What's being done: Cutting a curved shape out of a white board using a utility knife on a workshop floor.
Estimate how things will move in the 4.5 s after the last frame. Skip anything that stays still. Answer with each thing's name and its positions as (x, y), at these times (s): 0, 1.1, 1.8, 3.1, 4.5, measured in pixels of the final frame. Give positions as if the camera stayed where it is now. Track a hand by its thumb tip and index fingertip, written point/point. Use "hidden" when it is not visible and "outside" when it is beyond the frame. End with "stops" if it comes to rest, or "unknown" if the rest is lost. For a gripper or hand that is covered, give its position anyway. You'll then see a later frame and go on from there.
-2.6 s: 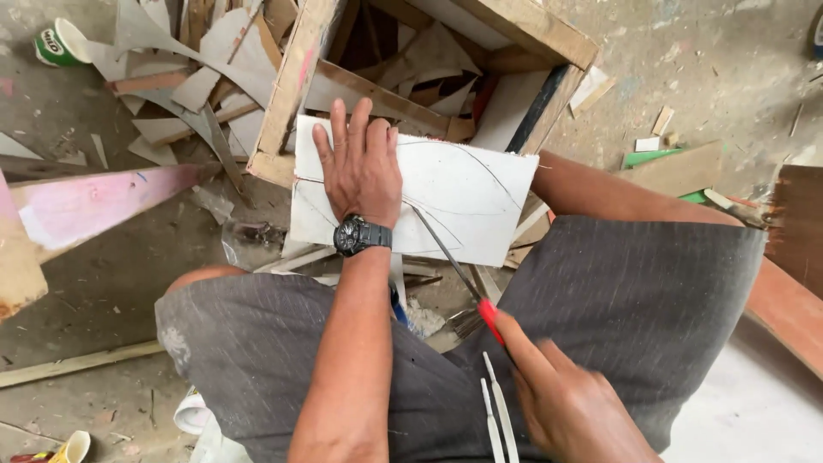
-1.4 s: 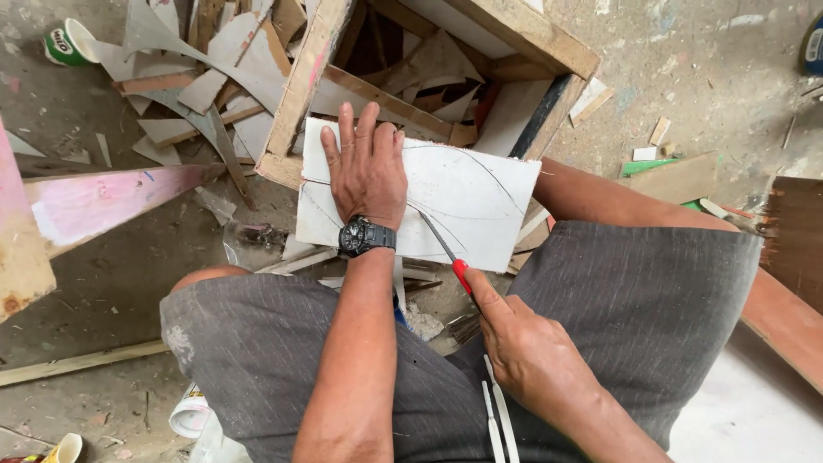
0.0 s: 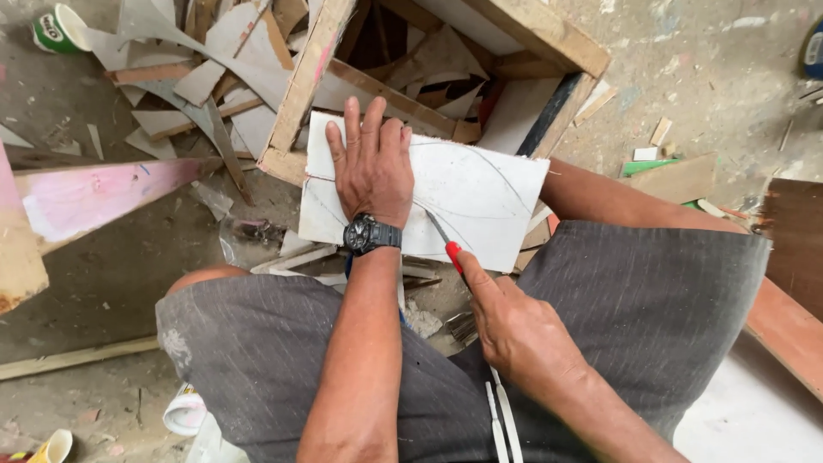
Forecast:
narrow saw knife with red and black handle: (454, 252) (464, 262) (469, 271) (481, 286) (462, 258)
right hand: (476, 302)/(459, 246) (487, 311)/(468, 255) (499, 324)/(476, 266) (520, 351)/(489, 286) (498, 313)/(468, 257)

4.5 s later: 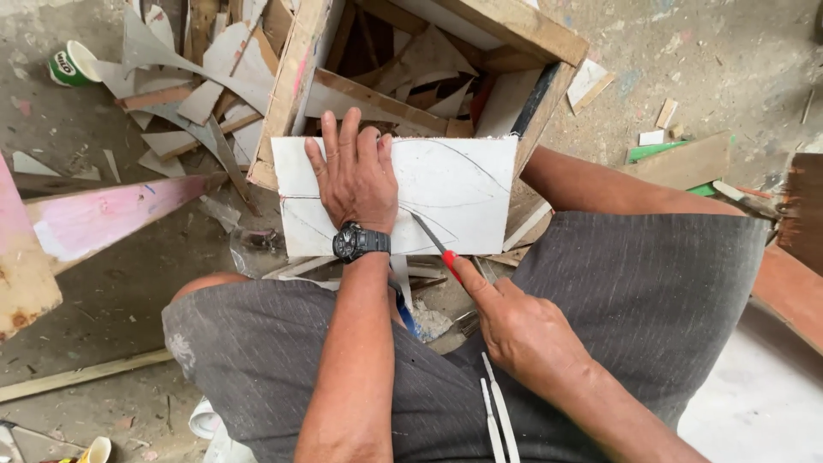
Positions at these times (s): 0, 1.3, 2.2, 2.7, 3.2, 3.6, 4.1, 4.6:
narrow saw knife with red and black handle: (449, 258) (491, 298) (452, 258) (447, 253) (453, 268) (504, 314) (501, 313) (463, 267)
right hand: (488, 311)/(454, 257) (530, 358)/(496, 298) (489, 314)/(457, 258) (482, 301)/(451, 252) (492, 322)/(459, 267) (542, 373)/(514, 314) (535, 371)/(506, 312) (511, 337)/(470, 277)

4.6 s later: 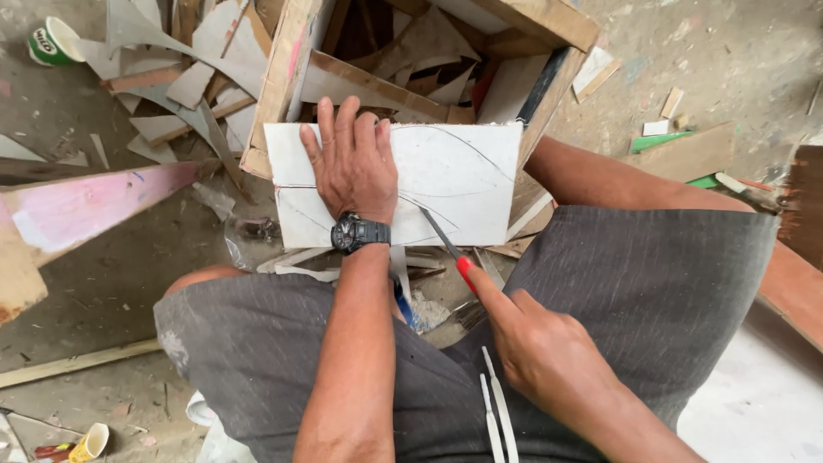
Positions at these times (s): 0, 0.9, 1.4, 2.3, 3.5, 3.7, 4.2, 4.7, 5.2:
narrow saw knife with red and black handle: (464, 266) (494, 301) (462, 261) (452, 254) (469, 269) (454, 249) (449, 251) (503, 312) (453, 252)
right hand: (512, 337)/(472, 277) (534, 367)/(500, 302) (498, 311)/(468, 260) (492, 302)/(458, 255) (514, 327)/(479, 275) (492, 302)/(460, 249) (485, 302)/(451, 248) (536, 373)/(507, 310) (489, 301)/(460, 248)

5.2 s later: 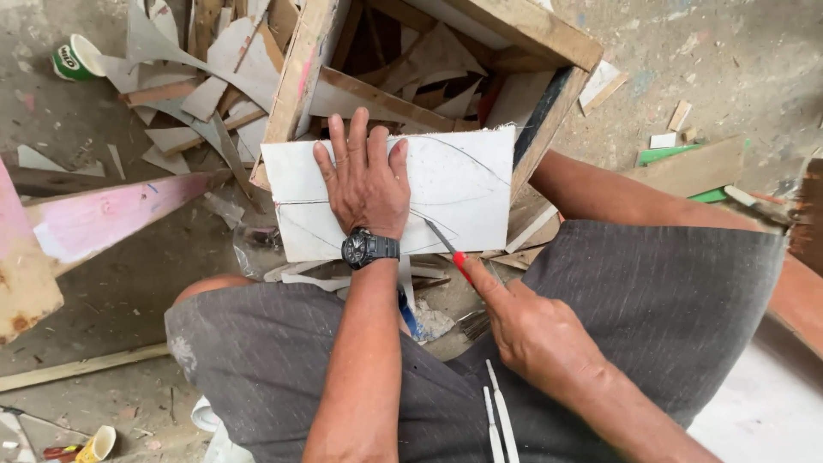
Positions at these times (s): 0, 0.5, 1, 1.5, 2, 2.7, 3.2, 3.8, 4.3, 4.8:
narrow saw knife with red and black handle: (459, 260) (506, 316) (460, 261) (459, 262) (500, 300) (504, 309) (466, 265) (523, 329) (475, 269) (494, 272)
white board with drawn curves: (391, 195) (388, 193) (391, 191) (391, 192) (388, 190) (389, 191) (390, 193) (389, 194) (389, 194) (398, 214)
left hand: (401, 141)/(385, 132) (400, 140)/(382, 131) (401, 140)/(384, 132) (399, 141)/(384, 131) (399, 140)/(384, 130) (400, 140)/(382, 131) (398, 142)/(382, 132) (398, 140)/(382, 131) (397, 140)/(381, 130) (310, 169)/(294, 154)
right hand: (495, 310)/(466, 257) (541, 378)/(514, 315) (504, 318)/(466, 265) (499, 321)/(467, 265) (532, 363)/(502, 296) (539, 374)/(512, 311) (502, 316)/(473, 262) (553, 391)/(529, 323) (506, 319)/(481, 266) (516, 307)/(504, 261)

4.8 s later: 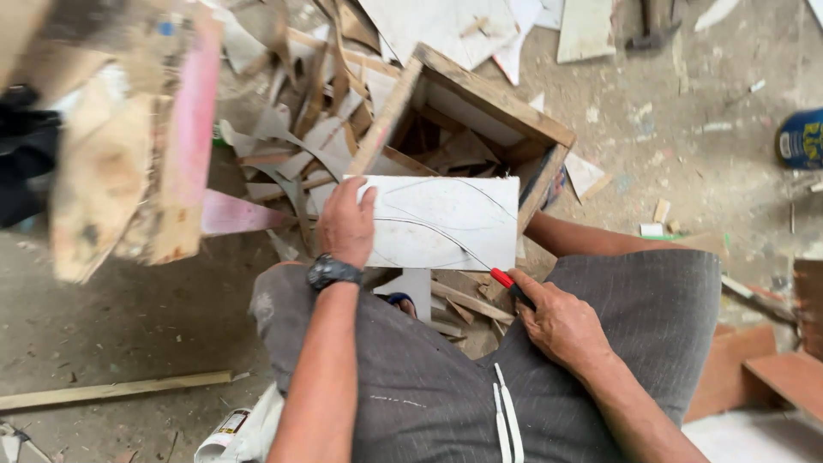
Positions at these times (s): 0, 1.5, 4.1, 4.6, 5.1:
white board with drawn curves: (431, 223) (450, 211) stops
left hand: (373, 190)/(363, 181) (260, 298)/(259, 299) unknown
right hand: (519, 307)/(510, 271) (508, 294)/(500, 272) unknown

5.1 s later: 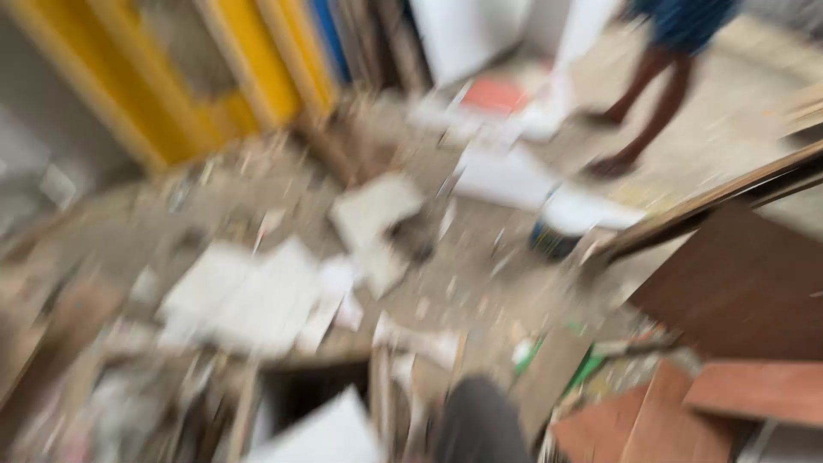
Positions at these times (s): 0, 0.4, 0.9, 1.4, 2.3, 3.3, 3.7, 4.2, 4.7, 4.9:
white board with drawn curves: (321, 440) (321, 440) outside outside stops
left hand: (208, 427)/(204, 427) outside outside/(282, 459) outside/(292, 454) stops
right hand: (384, 389)/(374, 386) outside outside outside outside outside outside outside outside outside

